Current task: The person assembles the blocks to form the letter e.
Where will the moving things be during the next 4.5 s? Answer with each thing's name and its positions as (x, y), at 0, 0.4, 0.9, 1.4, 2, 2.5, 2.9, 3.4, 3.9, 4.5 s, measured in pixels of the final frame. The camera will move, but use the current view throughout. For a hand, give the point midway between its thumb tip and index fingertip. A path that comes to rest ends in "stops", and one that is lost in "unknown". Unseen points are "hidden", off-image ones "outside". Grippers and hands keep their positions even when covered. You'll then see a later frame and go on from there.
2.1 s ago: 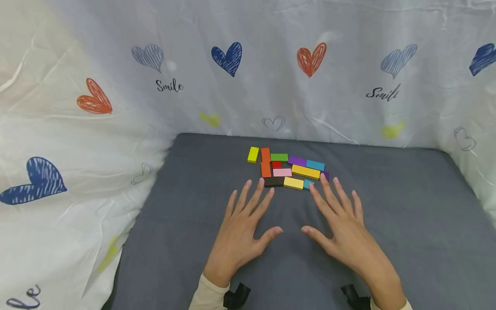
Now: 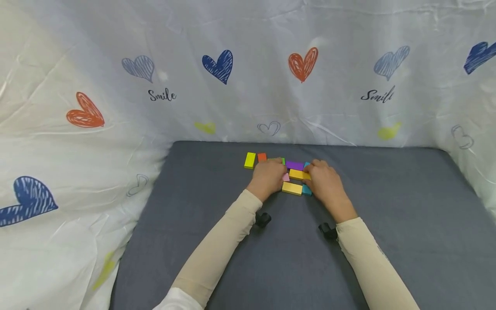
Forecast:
pink block: (285, 177) (287, 177) (288, 174) (284, 187) (283, 205) (280, 223) (279, 234) stops
long yellow block: (301, 176) (301, 176) (303, 173) (301, 187) (302, 205) (302, 222) (299, 234) (298, 238) stops
left hand: (281, 177) (283, 176) (286, 175) (285, 188) (285, 206) (284, 223) (281, 234) stops
right hand: (302, 178) (302, 178) (307, 175) (307, 187) (310, 205) (309, 223) (305, 234) (303, 240) stops

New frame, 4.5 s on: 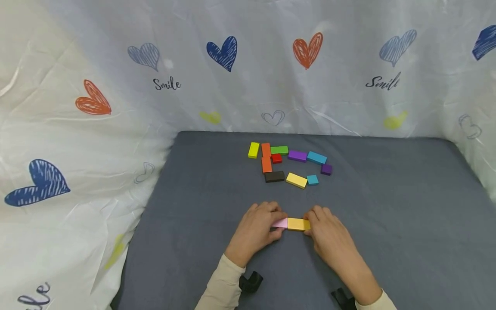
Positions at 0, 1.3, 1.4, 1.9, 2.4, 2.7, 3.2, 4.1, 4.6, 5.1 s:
right hand: (305, 227) (304, 227) (304, 226) (305, 226) (301, 224) (315, 199) (323, 164) (315, 156) stops

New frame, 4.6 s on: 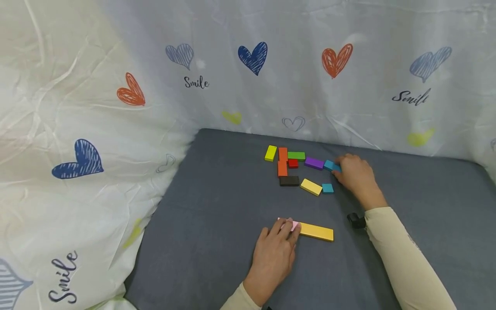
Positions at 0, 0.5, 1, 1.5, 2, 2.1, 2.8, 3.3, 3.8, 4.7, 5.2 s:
blue rectangular block: (332, 166) (333, 167) (333, 166) (334, 164) (333, 165) (333, 166) (333, 178) (335, 188) (336, 202) (334, 210) (333, 211)
right hand: (333, 168) (333, 168) (334, 168) (336, 166) (334, 168) (333, 169) (332, 181) (335, 191) (335, 205) (333, 214) (333, 215)

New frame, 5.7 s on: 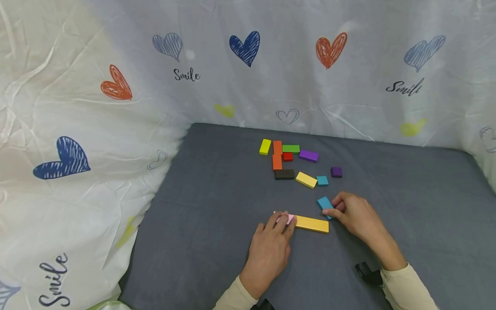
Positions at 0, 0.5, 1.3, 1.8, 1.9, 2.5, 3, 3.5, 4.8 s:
right hand: (327, 211) (327, 212) (329, 206) (335, 196) (334, 193) (320, 173) (307, 173) (303, 181) (303, 191)

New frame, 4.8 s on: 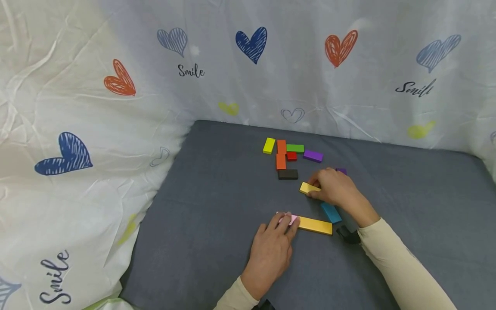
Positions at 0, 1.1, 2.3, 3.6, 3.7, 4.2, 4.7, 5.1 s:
right hand: (307, 192) (309, 195) (308, 195) (333, 152) (329, 151) (318, 153) (315, 157) (314, 157)

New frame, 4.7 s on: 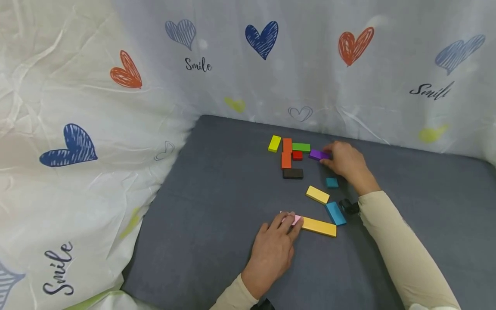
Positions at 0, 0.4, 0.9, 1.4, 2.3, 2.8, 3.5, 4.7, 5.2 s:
purple rectangular block: (319, 155) (318, 155) (319, 155) (307, 163) (295, 184) (295, 187) stops
right hand: (321, 157) (321, 157) (321, 158) (310, 167) (297, 187) (297, 189) (299, 190) (309, 182) (321, 179)

